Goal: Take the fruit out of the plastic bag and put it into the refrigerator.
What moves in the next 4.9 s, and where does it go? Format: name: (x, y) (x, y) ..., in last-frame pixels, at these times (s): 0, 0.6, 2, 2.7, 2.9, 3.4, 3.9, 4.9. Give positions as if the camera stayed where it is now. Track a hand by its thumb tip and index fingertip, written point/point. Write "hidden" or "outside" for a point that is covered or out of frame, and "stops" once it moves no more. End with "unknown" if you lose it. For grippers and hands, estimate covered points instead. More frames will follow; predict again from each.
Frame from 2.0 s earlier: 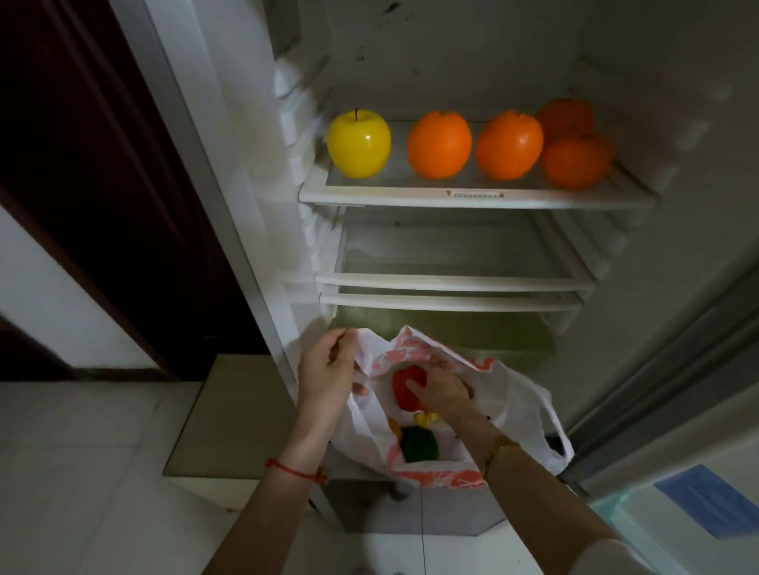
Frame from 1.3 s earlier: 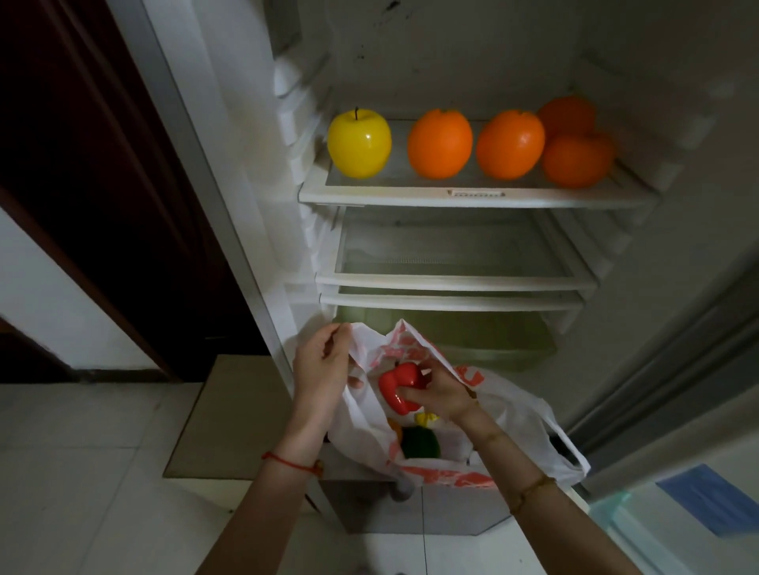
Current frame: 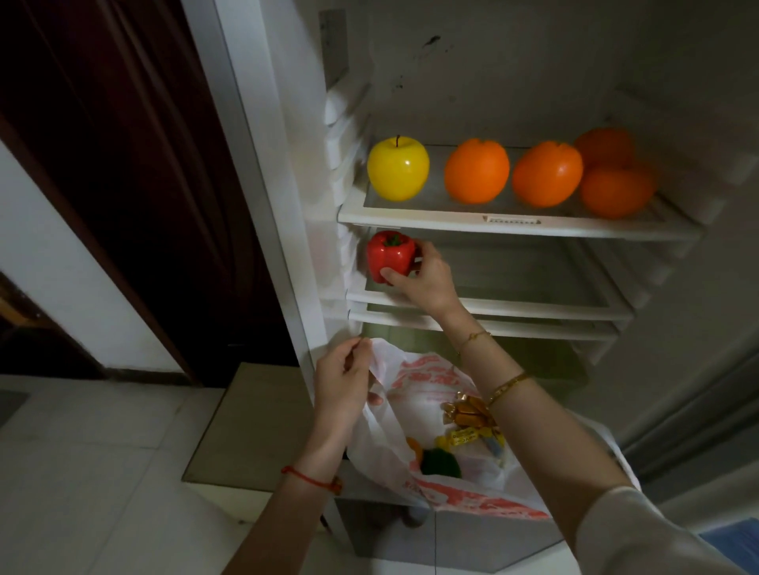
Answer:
white plastic bag with red print: (457, 436) (468, 453) (455, 449) (455, 442) (459, 439) (456, 434) (477, 446) (480, 442)
green bell pepper: (440, 464) (440, 464) (461, 371) (457, 268) (450, 258) stops
yellow potato: (414, 449) (414, 449) (414, 449) (414, 449) (414, 449) (414, 449) (444, 474) (492, 350)
left hand: (363, 338)/(376, 339) (368, 344)/(380, 344) (375, 342)/(388, 344) (378, 333)/(394, 339) (378, 330)/(392, 335) (374, 332)/(392, 338) (379, 355)/(392, 364) (391, 335)/(401, 337)
right hand: (382, 273)/(406, 245) (427, 387)/(421, 382) (474, 373)/(448, 358) (442, 267)/(465, 255) (435, 253)/(461, 246) (471, 282)/(496, 272) (426, 458)/(430, 436) (481, 351)/(483, 340)

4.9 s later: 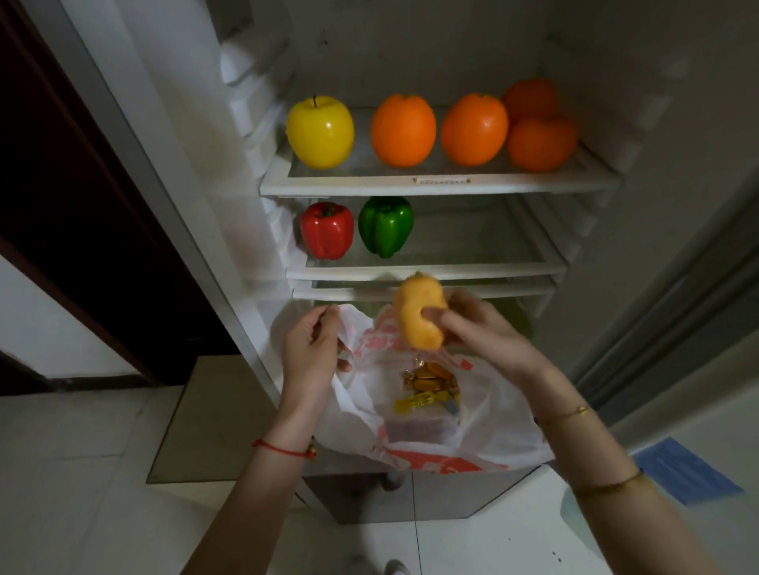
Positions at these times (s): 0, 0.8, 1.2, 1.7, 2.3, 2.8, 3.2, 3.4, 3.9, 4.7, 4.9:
white plastic bag with red print: (427, 403) (425, 398) (420, 396) (423, 406) (426, 402) (429, 414) (429, 412) (444, 417) (446, 419) (445, 407) (444, 412)
yellow potato: (421, 312) (437, 226) (448, 227) stops
yellow wrapped candy: (417, 402) (417, 402) (417, 402) (417, 402) (417, 402) (417, 402) (417, 402) (417, 402) (417, 402) (433, 397) (432, 388)
left hand: (331, 308)/(344, 309) (341, 290)/(358, 293) (343, 292)/(360, 294) (358, 301)/(373, 303) (370, 313)/(384, 317) (420, 385)/(438, 360) (410, 409)/(403, 389) (429, 401)/(415, 389) (418, 380)/(426, 372) (396, 351)/(391, 317) (410, 356)/(413, 321)
right hand: (422, 315)/(426, 304) (435, 214)/(447, 234) (461, 208)/(462, 238) (426, 355)/(421, 373) (470, 390)/(468, 340) (462, 400)/(455, 375) (492, 407)/(494, 388) (498, 408)/(499, 400) (468, 406)/(455, 406) (450, 406)/(437, 373) (442, 406)/(438, 375)

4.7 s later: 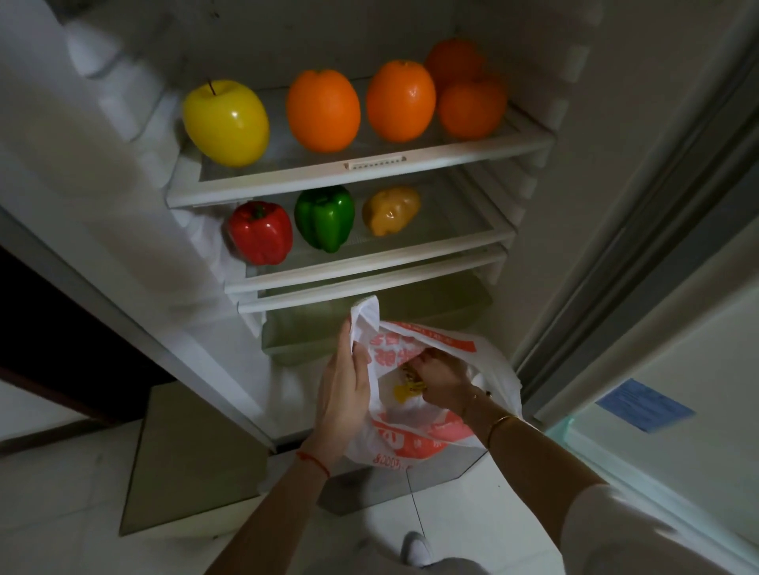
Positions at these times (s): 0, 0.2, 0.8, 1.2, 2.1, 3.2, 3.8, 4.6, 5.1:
white plastic bag with red print: (421, 394) (421, 400) (429, 416) (452, 421) (443, 418) (416, 389) (420, 396) (439, 420) (454, 426)
yellow wrapped candy: (408, 387) (405, 380) (556, 422) (621, 472) (585, 480) stops
bunch of gold wrapped candies: (391, 387) (391, 387) (391, 387) (391, 387) (391, 387) (412, 358) (406, 365) (581, 438) (604, 468)
left hand: (362, 347)/(351, 313) (377, 351)/(374, 314) (415, 359)/(421, 317) (425, 360)/(428, 319) (401, 364)/(402, 330) (371, 337)/(376, 309) (379, 338)/(386, 306) (417, 359)/(430, 328) (436, 369)/(447, 337)
right hand: (426, 385)/(408, 355) (418, 388)/(409, 358) (531, 407)/(549, 388) (603, 473)/(617, 452) (585, 403)/(603, 442) (417, 348)/(416, 349) (411, 373)/(411, 358) (554, 443)/(570, 421) (583, 469)/(606, 459)

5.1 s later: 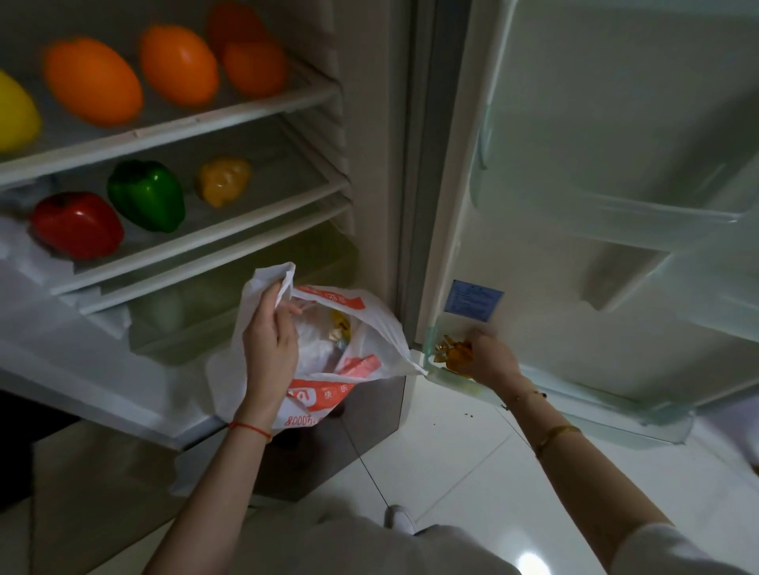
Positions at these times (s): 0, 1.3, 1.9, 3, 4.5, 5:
white plastic bag with red print: (314, 353) (314, 345) (314, 348) (306, 352) (319, 350) (278, 374)
bunch of yellow and blue wrapped candies: (339, 328) (341, 325) (332, 330) (359, 318) hidden (469, 355)
left hand: (286, 308)/(291, 278) (261, 299)/(261, 273) (266, 294)/(268, 270) (265, 301)/(270, 270) (266, 317)/(267, 286) (143, 402)/(137, 366)
right hand: (448, 364)/(465, 351) (335, 336)/(339, 322) (320, 307)/(328, 301) (347, 333)/(357, 310) (410, 336)/(419, 328) (361, 357)/(354, 345)

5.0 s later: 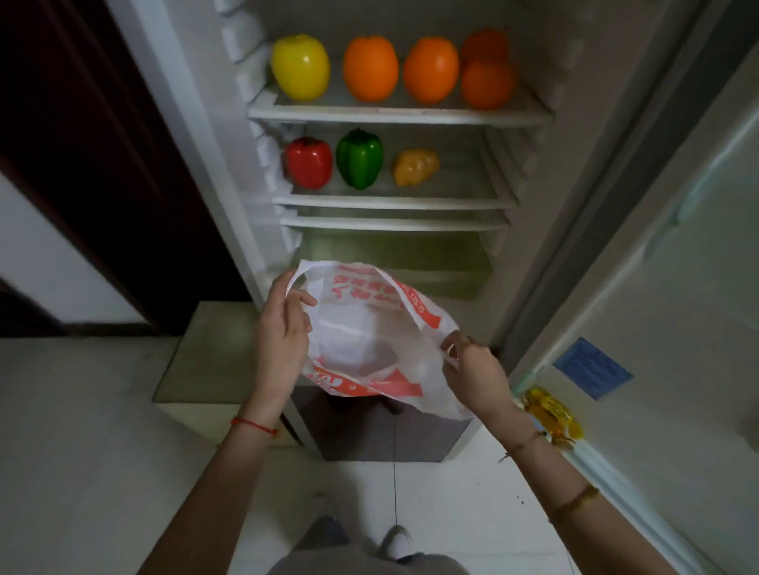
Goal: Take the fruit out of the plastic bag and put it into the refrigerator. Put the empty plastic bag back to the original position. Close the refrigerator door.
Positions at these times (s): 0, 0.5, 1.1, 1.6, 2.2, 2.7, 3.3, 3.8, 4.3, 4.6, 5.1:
white plastic bag with red print: (374, 338) (296, 367) (181, 385) (209, 333) (232, 339) (229, 353) stops
left hand: (292, 294)/(299, 269) (101, 332)/(126, 320) (8, 318)/(37, 311) (108, 284)/(115, 279) (146, 291)/(154, 282) (111, 274)/(123, 253) (149, 318)/(163, 289) (262, 427)/(286, 391) outside outside outside
right hand: (449, 360)/(447, 347) (252, 330)/(249, 324) (145, 286)/(147, 282) (183, 260)/(186, 258) (195, 268)/(208, 259) (136, 264)/(168, 250) (218, 349)/(250, 316) (365, 531)/(407, 491) outside outside outside

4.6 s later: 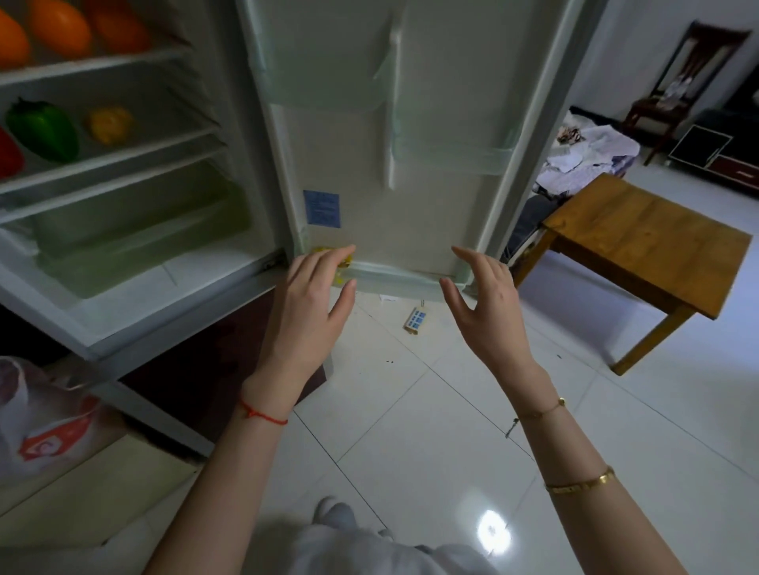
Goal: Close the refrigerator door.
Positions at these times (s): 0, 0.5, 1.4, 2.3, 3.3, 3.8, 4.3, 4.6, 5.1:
maroon refrigerator door with white lining: (409, 119) (409, 119) (409, 119) (452, 133) (278, 180) (181, 149) (133, 150) (120, 153) (98, 129)
left hand: (349, 280)/(348, 248) (446, 189)/(446, 153) (480, 169)/(484, 147) (477, 257)/(456, 206) (387, 351)/(304, 320) (214, 375)/(109, 338) (18, 369)/outside outside outside
right hand: (444, 280)/(456, 251) (516, 203)/(534, 180) (535, 154)/(560, 134) (572, 212)/(591, 166) (390, 313)/(373, 249) (199, 335)/(164, 268) (4, 330)/outside outside outside

